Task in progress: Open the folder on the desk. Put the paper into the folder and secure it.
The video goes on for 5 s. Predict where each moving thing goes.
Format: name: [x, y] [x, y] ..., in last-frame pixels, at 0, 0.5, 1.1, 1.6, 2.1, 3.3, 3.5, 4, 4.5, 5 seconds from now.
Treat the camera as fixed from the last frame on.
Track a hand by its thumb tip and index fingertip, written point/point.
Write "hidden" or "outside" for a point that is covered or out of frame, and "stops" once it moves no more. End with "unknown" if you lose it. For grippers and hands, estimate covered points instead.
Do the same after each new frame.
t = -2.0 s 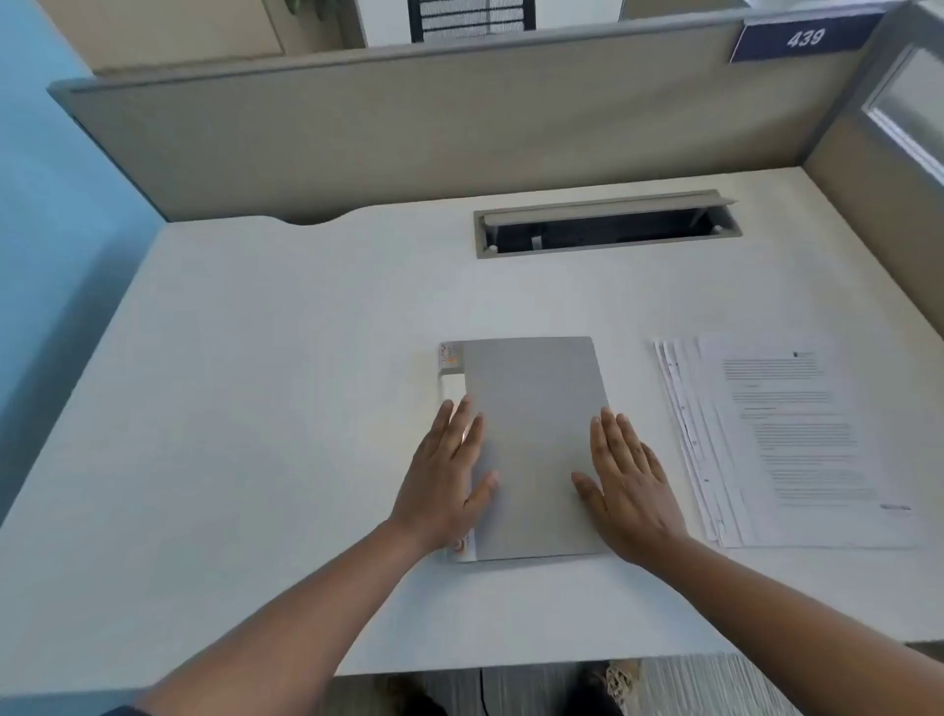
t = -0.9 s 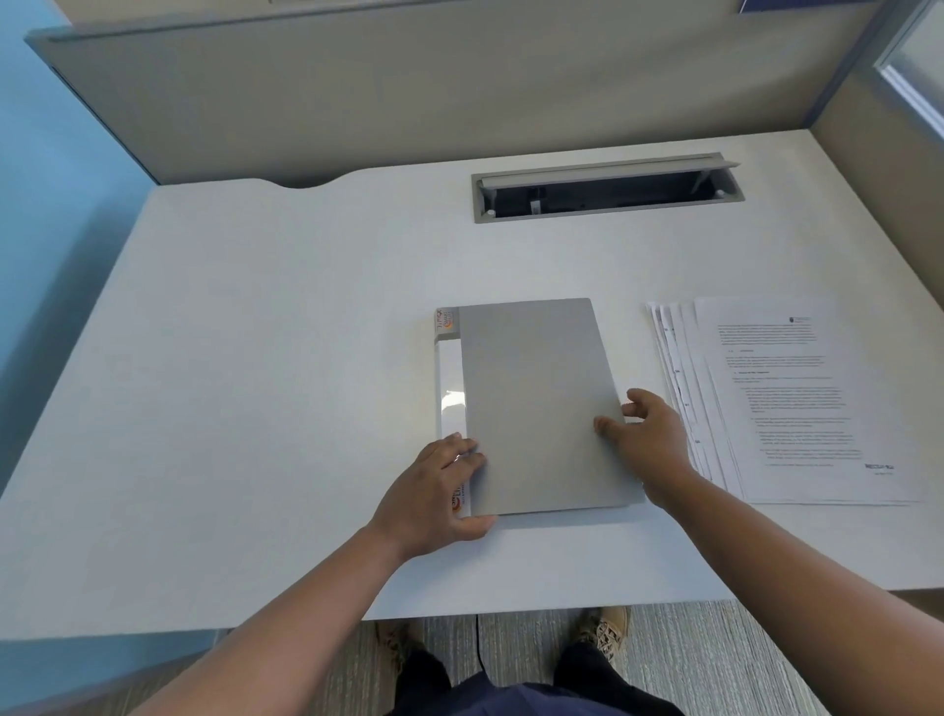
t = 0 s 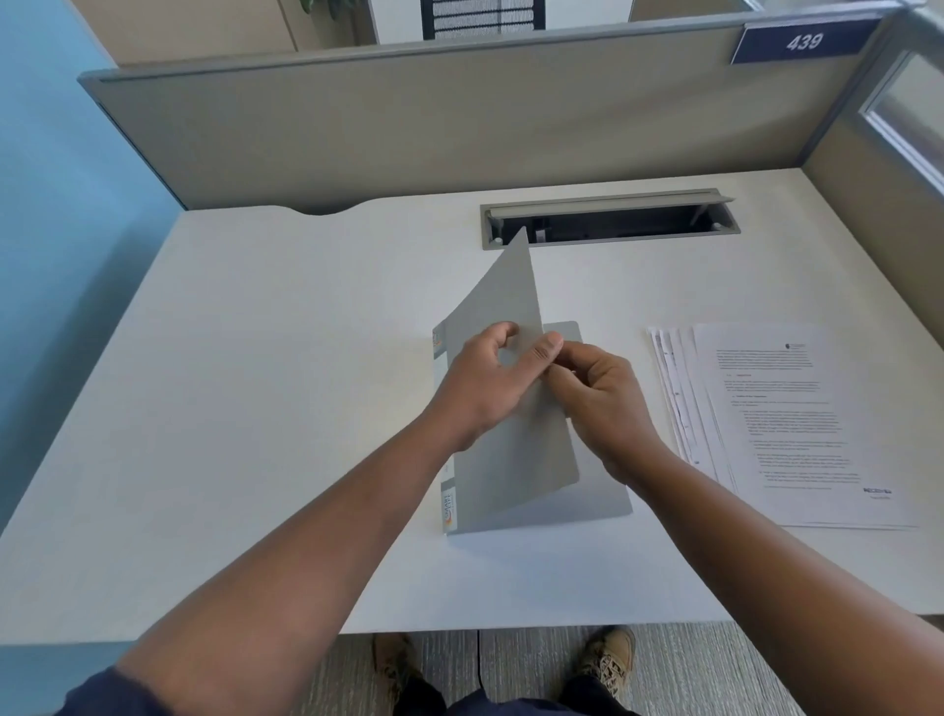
gray clip folder: [509, 413] [487, 422] [444, 424] [454, 431] [459, 428] stops
left hand: [557, 334]/[519, 323] [475, 337]/[458, 305] [298, 397]/[271, 357] [379, 450]/[383, 406] [473, 444]/[456, 410] [473, 442]/[459, 411] [473, 442]/[458, 411] [475, 444]/[459, 412] [473, 439]/[460, 413] [463, 377]/[469, 385]
right hand: [552, 362]/[526, 358] [518, 379]/[508, 364] [526, 480]/[551, 418] [530, 485]/[554, 422] [525, 468]/[539, 420] stops

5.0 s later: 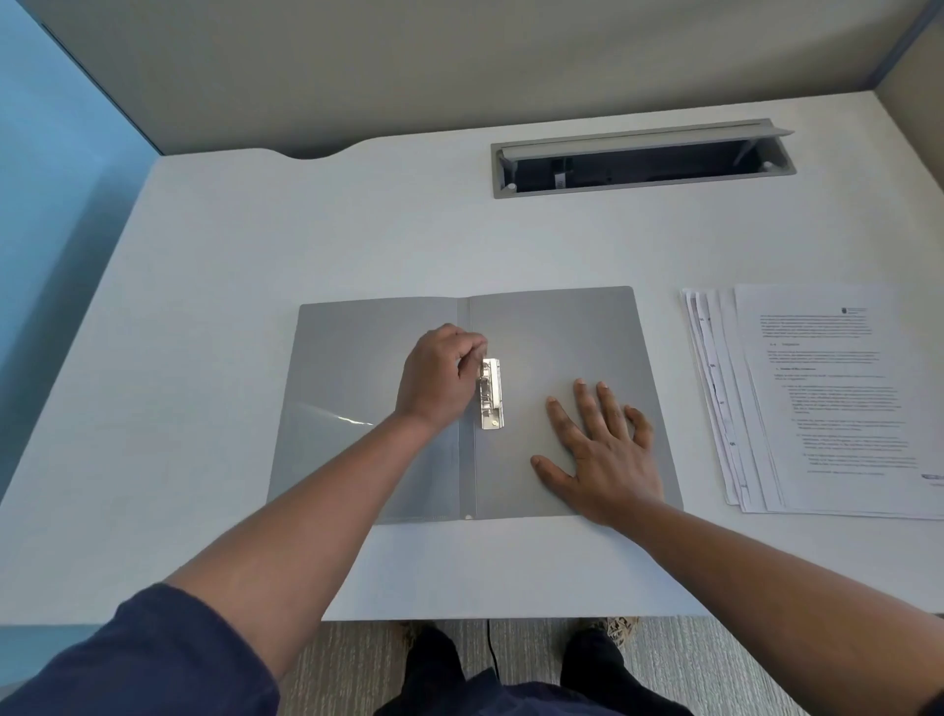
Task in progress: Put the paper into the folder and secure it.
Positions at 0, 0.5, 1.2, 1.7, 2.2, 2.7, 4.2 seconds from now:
stack of printed white papers: [820, 396] [820, 396] [820, 396] [820, 396] [821, 404] [832, 408] [654, 374]
left hand: [472, 350]/[479, 358] [468, 343]/[473, 353] [455, 345]/[473, 315] [693, 387]/[686, 363] [738, 392]/[738, 391] [775, 380]/[754, 378] [604, 381]/[593, 358]
right hand: [541, 452]/[556, 399] [541, 453]/[557, 401] [549, 449]/[558, 389] [778, 423]/[797, 387] [789, 444]/[812, 401] [789, 443]/[814, 401] [756, 371]/[745, 366]

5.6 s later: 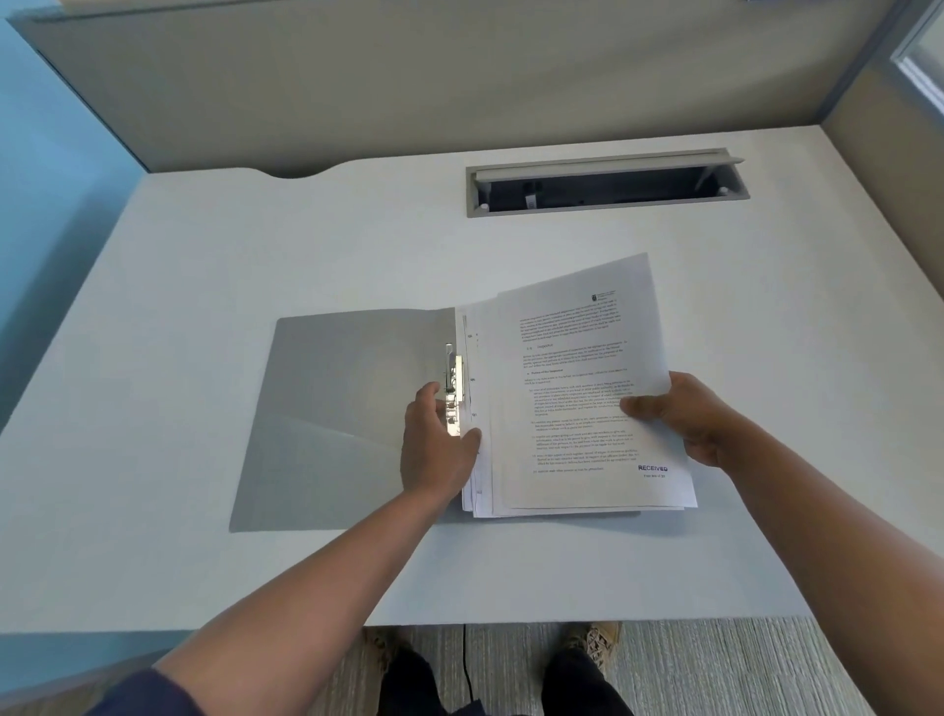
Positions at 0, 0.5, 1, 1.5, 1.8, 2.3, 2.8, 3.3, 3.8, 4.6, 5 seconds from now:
stack of printed white papers: [568, 396] [560, 408] [544, 410] [534, 410] [534, 409] [535, 407] stops
left hand: [476, 430]/[436, 384] [475, 435]/[441, 387] [464, 436]/[454, 385] [445, 399]/[441, 388] [446, 352]/[449, 339] [457, 346]/[456, 333] [485, 483]/[460, 424] [493, 515]/[454, 452] [493, 517]/[455, 456] [502, 507]/[458, 442] [503, 508]/[460, 442]
right hand: [622, 414]/[614, 394] [604, 400]/[608, 380] [605, 407]/[602, 373] [605, 415]/[592, 385] [606, 418]/[588, 379] [612, 408]/[585, 375] [612, 416]/[624, 372] [618, 432]/[610, 419] [595, 503]/[599, 409] [602, 502]/[599, 430] [605, 497]/[610, 432]

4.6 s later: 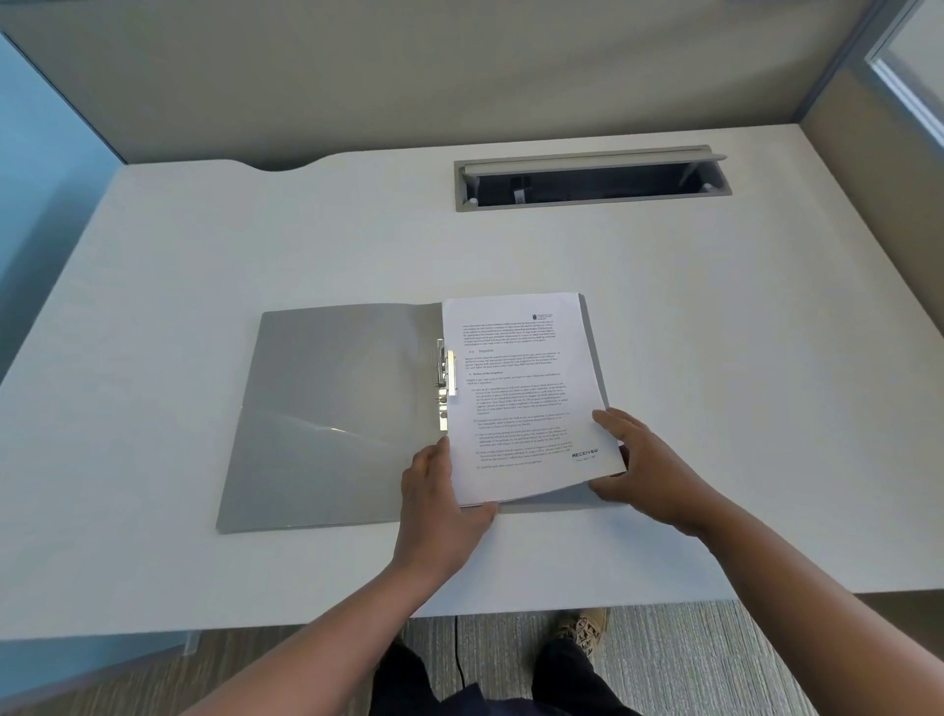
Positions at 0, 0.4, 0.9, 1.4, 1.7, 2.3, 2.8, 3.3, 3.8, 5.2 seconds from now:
left hand: [495, 499]/[451, 436] [497, 500]/[453, 436] [502, 501]/[468, 447] [500, 502]/[470, 462] [505, 503]/[475, 464] [508, 503]/[487, 456] [506, 498]/[482, 446] [504, 503]/[481, 453] [506, 503]/[483, 452] [445, 302]/[452, 293]
right hand: [593, 491]/[589, 422] [597, 486]/[600, 423] [600, 485]/[602, 425] [600, 484]/[601, 429] [606, 484]/[602, 431] [605, 489]/[605, 423] [591, 498]/[596, 420] [600, 494]/[606, 418] [597, 495]/[608, 417] [593, 494]/[614, 426]

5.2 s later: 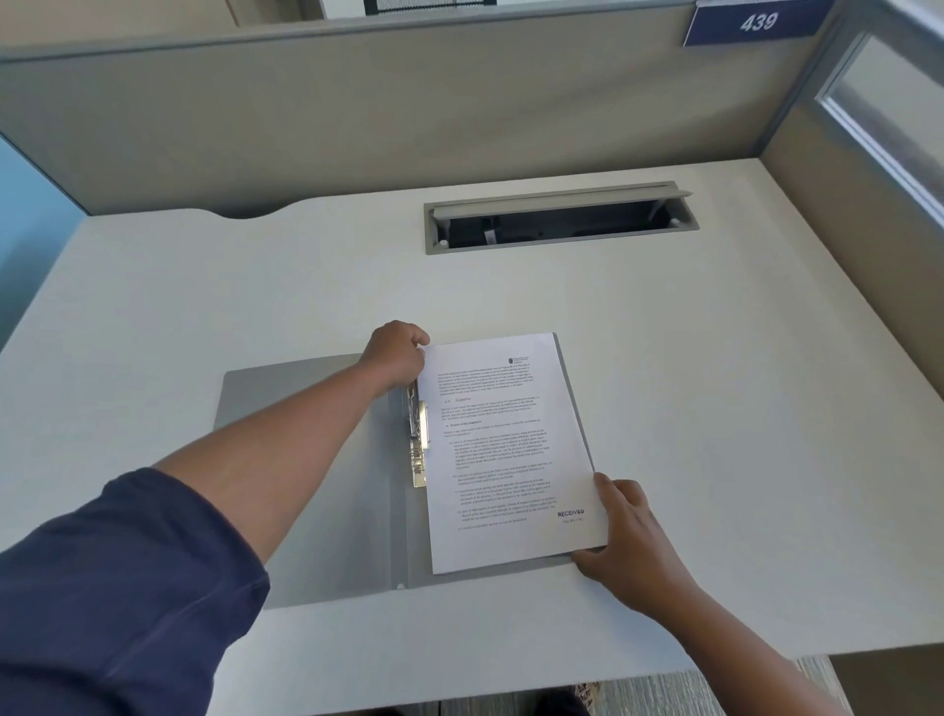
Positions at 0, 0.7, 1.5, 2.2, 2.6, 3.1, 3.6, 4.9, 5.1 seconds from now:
left hand: [414, 350]/[422, 340] [406, 354]/[424, 353] [406, 354]/[426, 351] [429, 352]/[435, 337] [554, 373]/[540, 343] [550, 377]/[539, 350] [556, 415]/[539, 352] [409, 399]/[428, 391] [404, 406]/[413, 413]
right hand: [573, 552]/[592, 476] [575, 552]/[592, 474] [579, 547]/[586, 485] [572, 547]/[581, 481] [577, 544]/[584, 480] [578, 546]/[581, 495] [575, 499]/[586, 450] [532, 504]/[489, 418] [533, 506]/[489, 419]

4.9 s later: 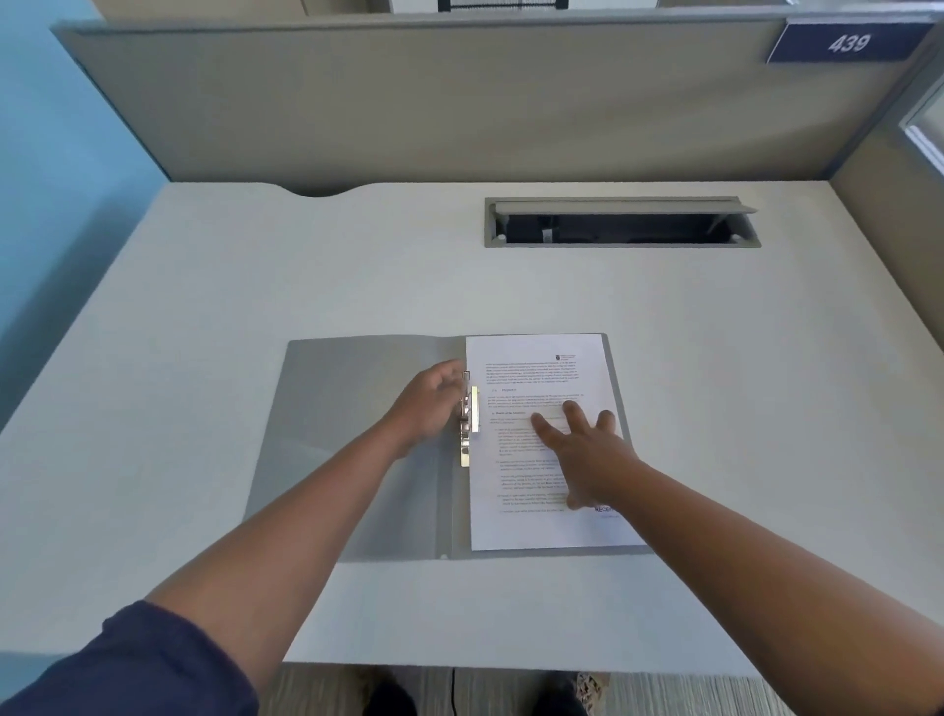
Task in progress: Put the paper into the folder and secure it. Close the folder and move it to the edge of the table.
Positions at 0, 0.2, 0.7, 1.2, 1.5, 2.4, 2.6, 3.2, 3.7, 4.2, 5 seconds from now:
gray clip folder: [445, 441] [445, 441] [445, 441] [445, 441] [445, 441] [439, 442] [427, 435] [532, 435] [541, 448] [539, 443] [480, 303]
left hand: [466, 381]/[487, 375] [462, 387]/[470, 394] [482, 461]/[459, 411] [480, 480]/[464, 405] [456, 447]/[435, 405] [256, 402]/[256, 416] [261, 351]/[260, 360] [498, 416]/[496, 390] [477, 470]/[481, 428] [473, 439]/[462, 423] [401, 320]/[395, 296]
right hand: [573, 497]/[537, 409] [574, 499]/[537, 410] [573, 498]/[537, 411] [568, 504]/[554, 414] [596, 465]/[623, 437] [616, 483]/[636, 479] [597, 472]/[615, 462] [580, 388]/[572, 356] [577, 492]/[613, 460] [568, 502]/[605, 467] [546, 355]/[542, 335]

